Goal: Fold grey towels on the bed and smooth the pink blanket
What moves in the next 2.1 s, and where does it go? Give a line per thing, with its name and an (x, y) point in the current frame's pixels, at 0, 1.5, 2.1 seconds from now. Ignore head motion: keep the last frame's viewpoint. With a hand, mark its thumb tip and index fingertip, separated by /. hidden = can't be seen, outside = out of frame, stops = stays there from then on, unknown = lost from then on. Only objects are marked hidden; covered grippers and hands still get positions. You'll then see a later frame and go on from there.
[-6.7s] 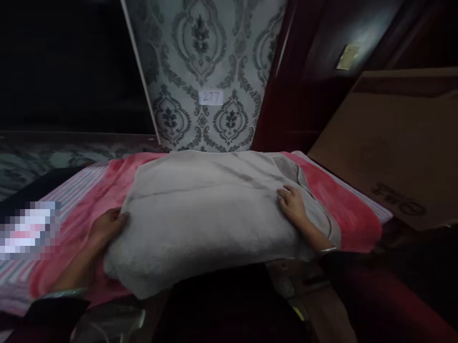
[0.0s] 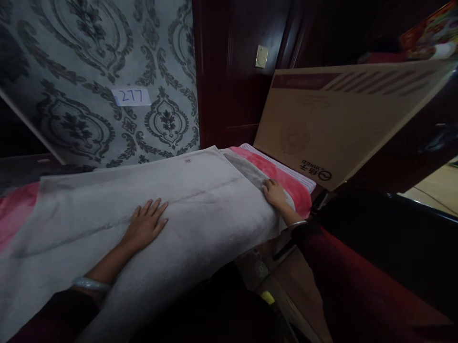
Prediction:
left hand: (165, 219)/(166, 205) (161, 229)/(166, 206) (156, 227)/(153, 211)
right hand: (261, 187)/(262, 183) (234, 155)/(237, 153) unknown

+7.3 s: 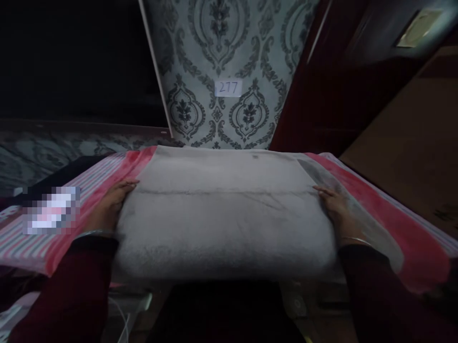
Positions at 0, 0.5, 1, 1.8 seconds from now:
light grey towel: (226, 210) (231, 211) (226, 212) (217, 211)

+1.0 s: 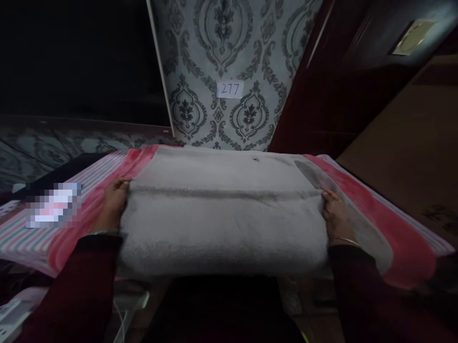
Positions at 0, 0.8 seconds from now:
left hand: (129, 183)/(129, 181) (160, 192)/(161, 190)

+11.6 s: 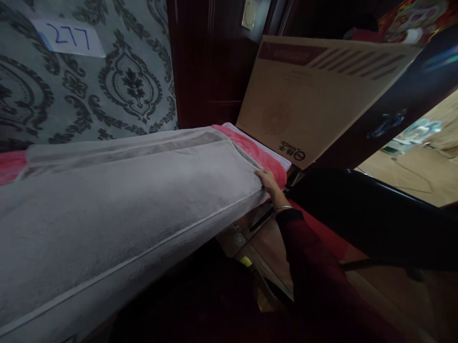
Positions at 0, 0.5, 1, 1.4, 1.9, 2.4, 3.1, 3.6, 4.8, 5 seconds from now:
light grey towel: (132, 205) (129, 213) (133, 216) (136, 219) (133, 217) (133, 217) (130, 213) stops
right hand: (252, 171)/(257, 175) (255, 172)/(259, 176) (257, 179)/(259, 179) (243, 181)/(244, 176) (209, 220)/(199, 214) (213, 211)/(204, 212) (226, 199)/(219, 188) (222, 212)/(213, 203) (242, 175)/(240, 168) (215, 174)/(212, 165)

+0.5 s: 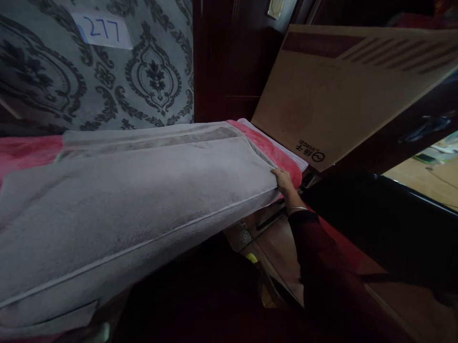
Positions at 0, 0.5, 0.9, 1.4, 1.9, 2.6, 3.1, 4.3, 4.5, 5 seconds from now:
light grey towel: (147, 198) (154, 200) (157, 202) (154, 200) (154, 200) (152, 197) stops
right hand: (269, 169)/(274, 173) (271, 176)/(273, 177) (257, 177)/(257, 173) (221, 212)/(211, 206) (225, 204)/(216, 204) (238, 194)/(231, 183) (234, 206)/(226, 196) (255, 171)/(253, 165) (228, 168)/(225, 160) (224, 154)/(223, 149)

